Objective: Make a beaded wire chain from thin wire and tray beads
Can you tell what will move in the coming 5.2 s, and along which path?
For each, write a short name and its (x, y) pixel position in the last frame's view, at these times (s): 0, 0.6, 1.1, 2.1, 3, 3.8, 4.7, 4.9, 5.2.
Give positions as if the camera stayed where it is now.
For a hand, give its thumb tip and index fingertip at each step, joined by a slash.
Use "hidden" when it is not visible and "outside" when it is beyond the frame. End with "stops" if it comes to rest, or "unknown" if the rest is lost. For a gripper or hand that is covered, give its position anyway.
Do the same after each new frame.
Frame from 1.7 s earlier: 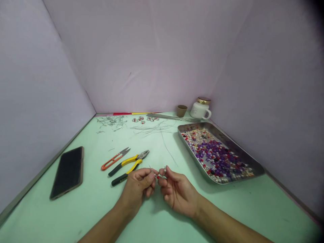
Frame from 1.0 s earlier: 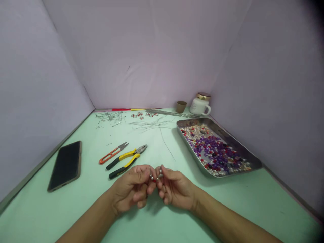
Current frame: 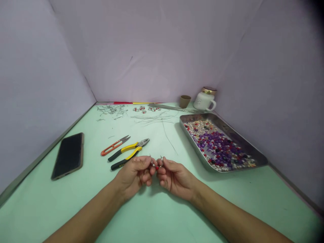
small beaded wire piece: (156, 166) (151, 178) (157, 155) (154, 162) (162, 163) (161, 165) (158, 160) (160, 163) (160, 165)
left hand: (152, 160)/(156, 166) (158, 165)/(149, 178) (155, 158)/(155, 164) (156, 163)/(155, 167) (161, 168)/(159, 165) (160, 170)/(157, 168) (155, 165)/(155, 165) (153, 166)/(158, 169) (154, 168)/(160, 168)
right hand: (162, 160)/(158, 165) (154, 171)/(153, 167) (162, 161)/(164, 161) (155, 168)/(155, 168) (164, 166)/(165, 168) (164, 168)/(161, 169) (167, 154)/(163, 155) (165, 155)/(161, 160) (163, 157)/(160, 161)

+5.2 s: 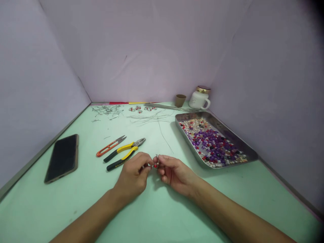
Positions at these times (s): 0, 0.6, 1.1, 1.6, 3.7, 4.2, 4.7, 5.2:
small beaded wire piece: (155, 164) (153, 161) (153, 162) (153, 165) (149, 157) (148, 156) (150, 158) (156, 166)
left hand: (149, 167)/(155, 167) (153, 166)/(152, 167) (152, 166)/(154, 172) (152, 168)/(153, 177) (151, 162)/(149, 169) (150, 160)/(148, 167) (150, 163)/(151, 169) (154, 171)/(157, 175)
right hand: (158, 156)/(155, 159) (155, 160)/(154, 161) (154, 162)/(154, 165) (155, 167)/(155, 167) unknown

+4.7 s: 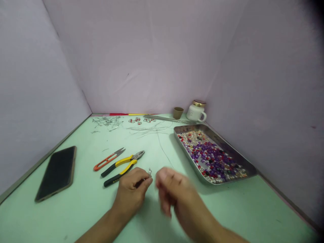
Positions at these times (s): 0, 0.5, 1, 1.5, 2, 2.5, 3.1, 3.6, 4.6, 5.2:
small beaded wire piece: (150, 173) (155, 182) (156, 182) (156, 179) (155, 176) (154, 182) (155, 183) (156, 187) stops
left hand: (150, 179)/(150, 186) (154, 188)/(156, 193) (153, 190)/(156, 194) (153, 187)/(156, 183) (149, 174)/(152, 174) (150, 175)/(150, 178) (151, 176)/(153, 177) (154, 182)/(152, 185) (155, 182)/(154, 188) (155, 184)/(155, 189)
right hand: (163, 175)/(157, 184) (156, 176)/(155, 184) (157, 180)/(153, 180) (161, 174)/(159, 176) (163, 172)/(161, 174) (162, 176)/(157, 177) (164, 178)/(161, 174) (162, 181)/(161, 182) (160, 178)/(159, 183) (158, 178)/(158, 185)

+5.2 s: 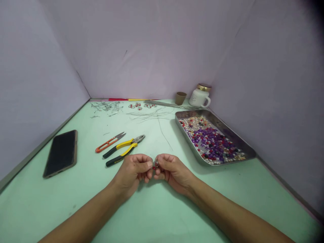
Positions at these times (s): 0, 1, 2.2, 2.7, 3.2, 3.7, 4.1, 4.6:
left hand: (154, 164)/(154, 167) (155, 160)/(155, 165) (153, 166)/(150, 160) (153, 164)/(152, 158) (152, 160)/(152, 158) (153, 163)/(156, 160) (150, 160)/(152, 156) (154, 162)/(152, 167)
right hand: (158, 158)/(157, 165) (157, 161)/(157, 166) (154, 167)/(154, 169) (154, 167)/(151, 169) (155, 163)/(154, 162) (156, 165)/(151, 158) (154, 164)/(153, 158) (155, 162)/(155, 155)

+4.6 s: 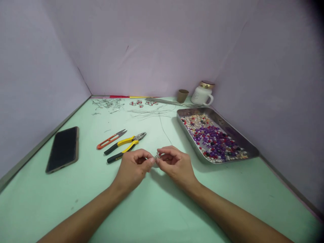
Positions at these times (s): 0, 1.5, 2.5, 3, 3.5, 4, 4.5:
small beaded wire piece: (157, 157) (158, 156) (163, 149) (162, 149) (171, 141) stops
yellow and black pliers: (128, 144) (128, 144) (128, 144) (130, 142) (140, 140) (145, 145) (146, 146)
left hand: (155, 159)/(153, 164) (152, 162)/(152, 167) (78, 136)/(81, 142) (119, 156)/(127, 148) (126, 151)/(140, 140) (130, 153)/(143, 144) (130, 152)/(142, 144)
right hand: (157, 159)/(157, 152) (158, 159)/(157, 152) (162, 151)/(163, 147) (162, 151)/(162, 147) (173, 141)/(172, 138) stops

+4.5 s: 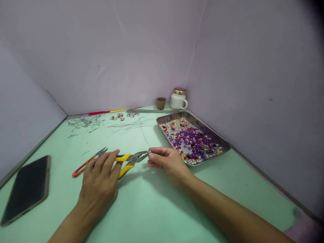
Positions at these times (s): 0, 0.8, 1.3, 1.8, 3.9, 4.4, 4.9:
small beaded wire piece: (149, 153) (149, 155) (150, 152) (149, 152) (147, 160) (148, 161) (147, 156)
yellow and black pliers: (125, 163) (124, 170) (123, 169) (123, 177) (129, 186) (129, 186) (125, 179)
left hand: (109, 174)/(122, 162) (107, 188)/(127, 173) (106, 193)/(132, 172) (110, 208)/(130, 188) (106, 223)/(123, 203) (112, 220)/(129, 203) (110, 217)/(125, 198)
right hand: (150, 155)/(150, 151) (149, 159)/(146, 151) (151, 152)/(151, 147) (151, 151)/(152, 152) (149, 163)/(148, 165) (149, 163)/(149, 164) (148, 157)/(150, 158)

